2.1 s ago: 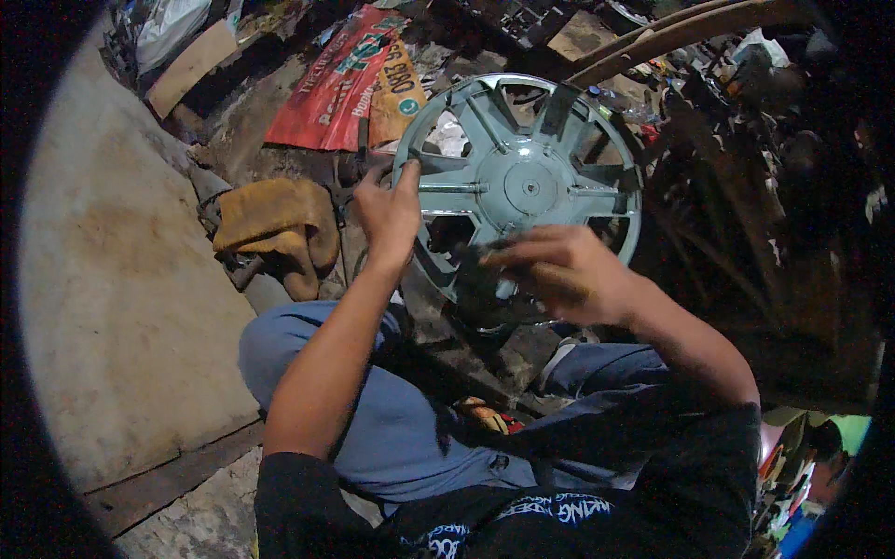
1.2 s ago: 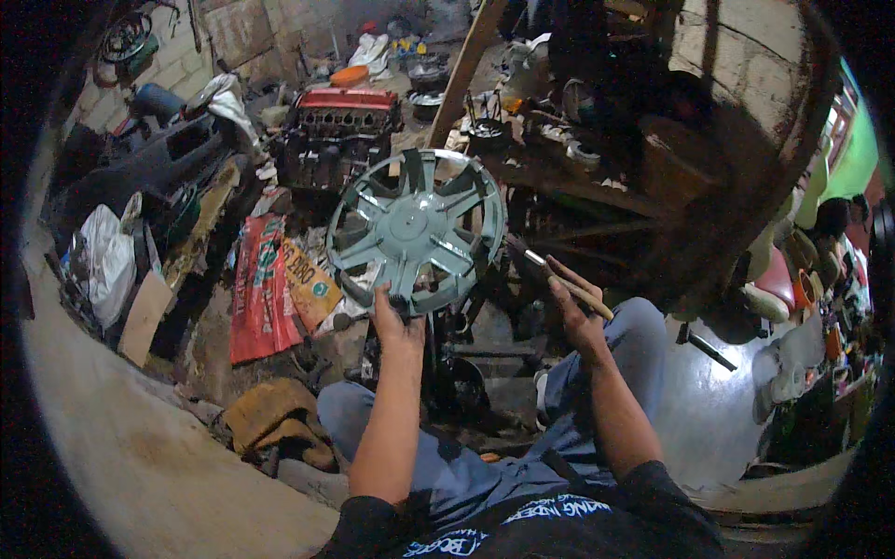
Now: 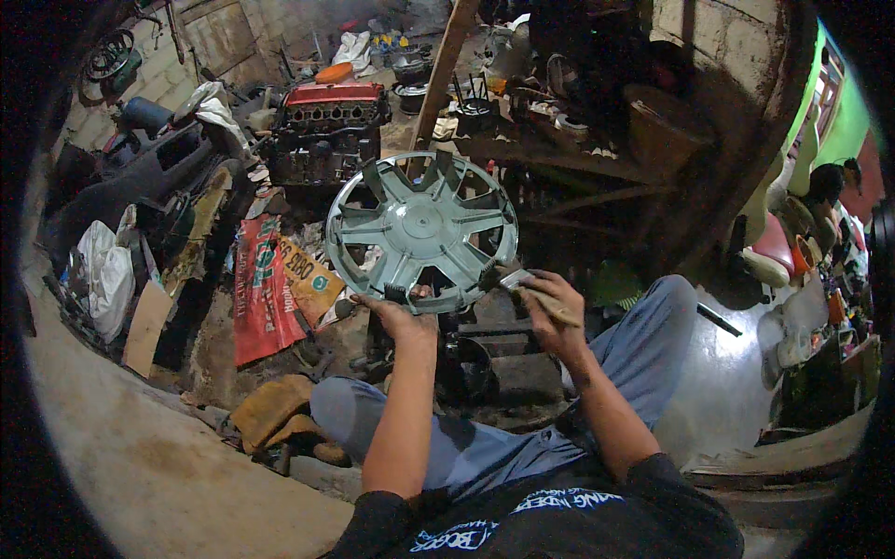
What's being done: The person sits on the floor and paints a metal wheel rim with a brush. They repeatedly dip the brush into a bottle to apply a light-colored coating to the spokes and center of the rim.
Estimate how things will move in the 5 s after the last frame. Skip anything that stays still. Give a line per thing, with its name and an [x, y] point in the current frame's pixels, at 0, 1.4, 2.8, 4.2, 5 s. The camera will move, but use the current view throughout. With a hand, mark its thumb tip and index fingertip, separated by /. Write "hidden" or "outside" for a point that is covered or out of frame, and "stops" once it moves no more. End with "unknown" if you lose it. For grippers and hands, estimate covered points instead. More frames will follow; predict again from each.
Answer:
gray-green spoked wheel cover: [421, 226] [417, 236] [445, 243] [434, 271] [438, 267]
wooden-handled paintbrush: [531, 292] [571, 276] [541, 298] [554, 309] [535, 347]
left hand: [350, 288]/[382, 268] [390, 310]/[375, 280] [377, 285]/[393, 280] [357, 295]/[379, 292] [357, 291]/[371, 293]
right hand: [519, 302]/[514, 294] [562, 276]/[563, 266] [541, 304]/[536, 290] [540, 311]/[544, 296] [516, 345]/[515, 332]

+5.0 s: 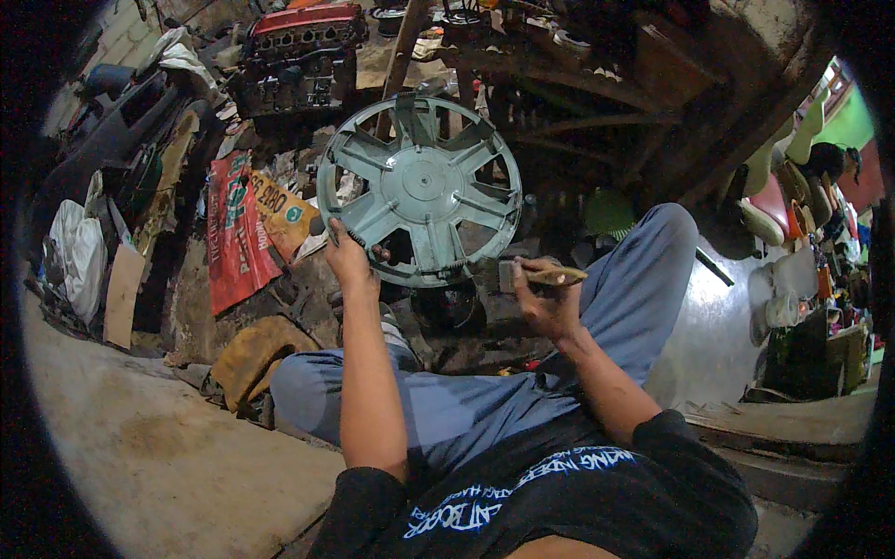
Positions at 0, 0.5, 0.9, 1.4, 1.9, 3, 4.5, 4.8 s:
gray-green spoked wheel cover: [422, 186] [421, 182] [416, 180] [414, 180] [425, 177] [478, 129] [466, 134] [463, 124]
wooden-handled paintbrush: [534, 277] [520, 278] [538, 274] [549, 263] [498, 203] [562, 225] [594, 202] [606, 200]
left hand: [331, 217]/[348, 218] [331, 220]/[352, 222] [331, 223]/[353, 222] [327, 223]/[346, 225] [333, 212]/[348, 214] [376, 145]/[409, 139] [377, 169]/[404, 159] [372, 165]/[398, 157]
right hand: [512, 273]/[512, 259] [509, 282]/[507, 268] [519, 277]/[521, 250] [534, 261]/[538, 246] [480, 209]/[475, 192] [564, 226]/[566, 196] [572, 218]/[566, 191] [595, 214]/[587, 191]

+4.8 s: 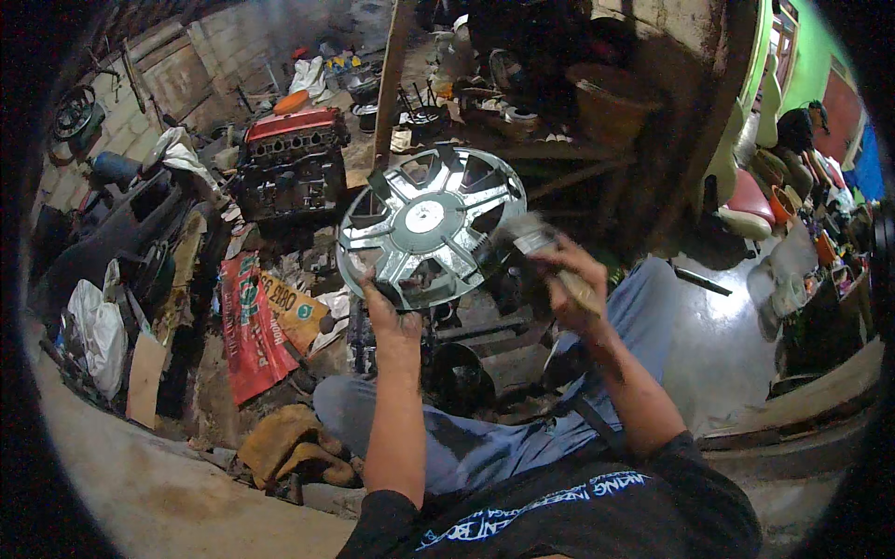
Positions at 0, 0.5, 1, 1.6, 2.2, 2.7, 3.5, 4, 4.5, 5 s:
gray-green spoked wheel cover: [428, 221] [432, 224] [429, 221] [426, 234] [427, 233] [413, 238] [412, 243] [370, 268] [366, 313] [372, 310]
wooden-handled paintbrush: [552, 261] [570, 273] [565, 279] [580, 267] [621, 242] [524, 301] [495, 316] [514, 286] [506, 340] [502, 351]
left hand: [358, 268]/[379, 258] [360, 266]/[381, 260] [355, 274]/[375, 267] [328, 262]/[358, 258] [327, 270]/[352, 272] [342, 284]/[365, 278] [341, 289]/[360, 277] [321, 323]/[335, 314] [335, 374]/[334, 380] [349, 358]/[299, 353]
right hand: [545, 276]/[534, 259] [567, 285]/[553, 270] [563, 296]/[549, 278] [571, 286]/[558, 266] [609, 255]/[599, 233] [512, 322]/[499, 296] [504, 317]/[488, 300] [507, 291]/[502, 275] [502, 347]/[497, 333] [493, 356]/[486, 342]

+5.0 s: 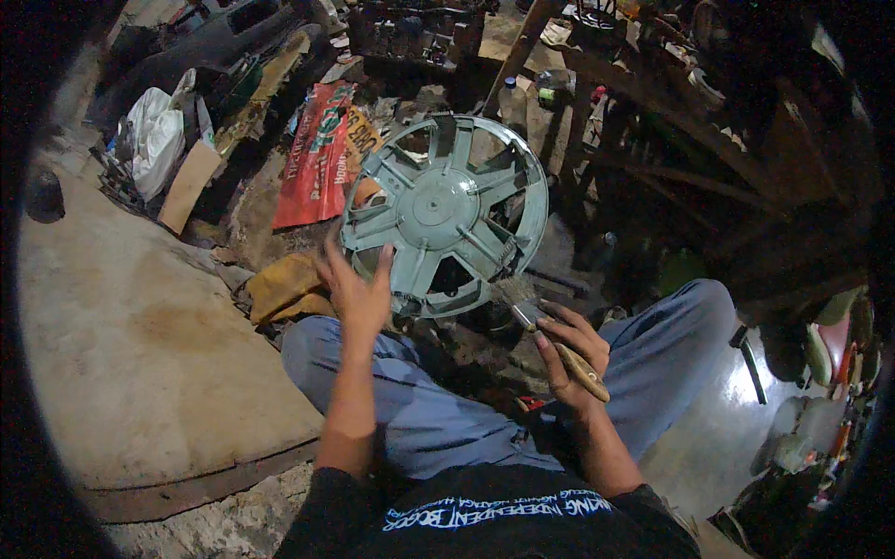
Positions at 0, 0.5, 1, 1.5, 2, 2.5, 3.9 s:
wooden-handled paintbrush: [551, 342] [546, 345] [467, 264] [463, 266] [459, 274] [473, 286] [574, 301]
left hand: [388, 252]/[335, 224] [436, 246]/[452, 188] [439, 249]/[463, 198] [437, 247]/[463, 198] [438, 252]/[462, 199] [441, 253]/[461, 202] [441, 245]/[460, 193]
right hand: [539, 340]/[542, 322] [538, 335]/[538, 315] [473, 273]/[460, 251] [472, 282]/[455, 247] [470, 276]/[451, 233] [484, 294]/[466, 252] [553, 302]/[548, 283]

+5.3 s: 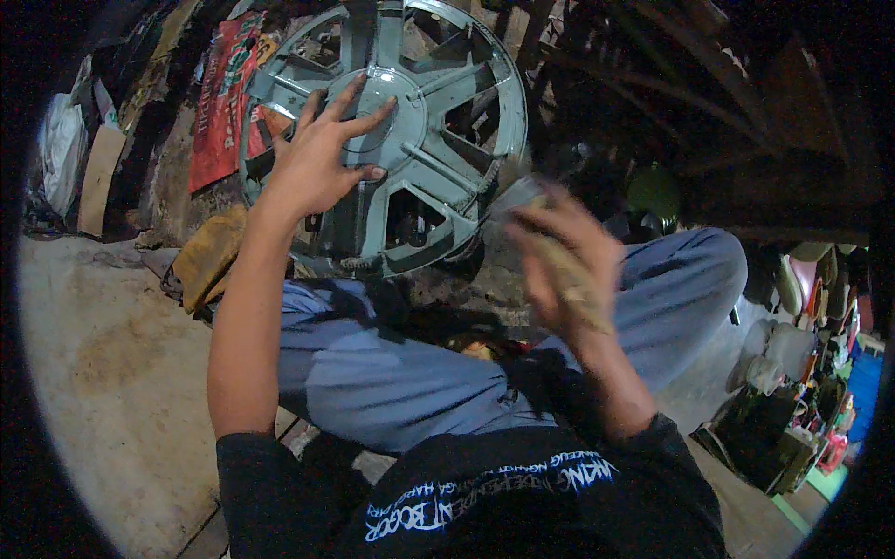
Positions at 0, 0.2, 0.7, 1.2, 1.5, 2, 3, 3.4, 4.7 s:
wooden-handled paintbrush: [551, 247] [530, 298] [556, 222] [596, 225] [518, 303] [554, 274] [558, 269] [512, 316] [533, 303]
left hand: [372, 176]/[392, 105] [367, 174]/[388, 105] [363, 175]/[388, 105] [357, 179]/[379, 105] [368, 175]/[382, 105] [385, 174]/[381, 106] [400, 169]/[385, 104] stops
right hand: [518, 236]/[518, 214] [495, 297]/[496, 272] [522, 214]/[522, 194] [578, 207]/[583, 188] [495, 299]/[490, 291] [515, 272]/[519, 256] [520, 274]/[527, 246] [493, 306]/[494, 284] [506, 311]/[499, 294]

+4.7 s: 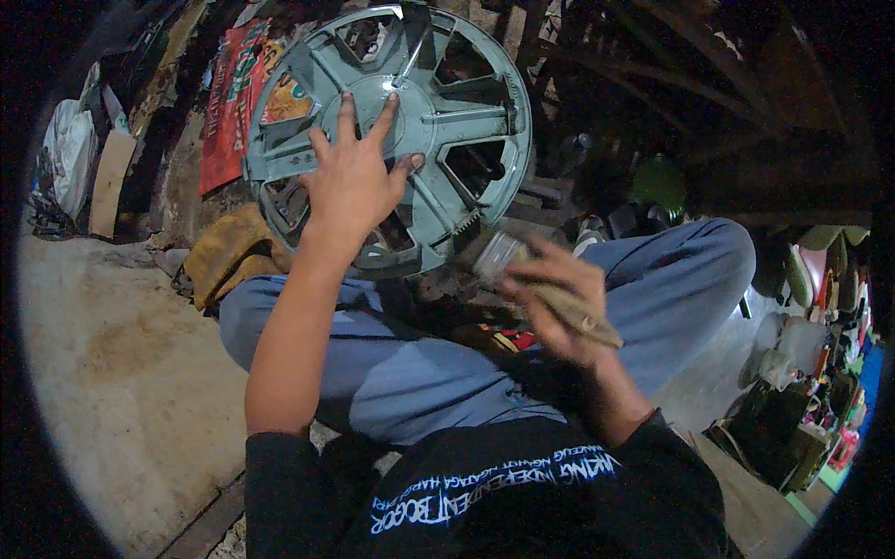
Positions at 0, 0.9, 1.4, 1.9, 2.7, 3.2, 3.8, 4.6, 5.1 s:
gray-green spoked wheel cover: [387, 129] [382, 115] [383, 116] [383, 114] [387, 113] [385, 109] [381, 112] [381, 109] [388, 99]
wooden-handled paintbrush: [538, 286] [549, 244] [557, 216] [611, 151] [566, 225] [534, 268] [554, 182] [589, 193] [580, 187]
left hand: [410, 161]/[393, 99] [360, 164]/[393, 99] [360, 164]/[394, 101] [353, 167]/[399, 112] [351, 168]/[402, 114] [349, 163]/[402, 111] [343, 164]/[398, 113] [383, 150]/[407, 93] [369, 153]/[417, 98]
right hand: [511, 295]/[504, 277] [528, 253]/[515, 234] [541, 220]/[538, 195] [572, 157]/[567, 148] [544, 237]/[531, 221] [526, 286]/[494, 265] [550, 195]/[533, 173] [561, 209]/[546, 171] [552, 205]/[535, 181]

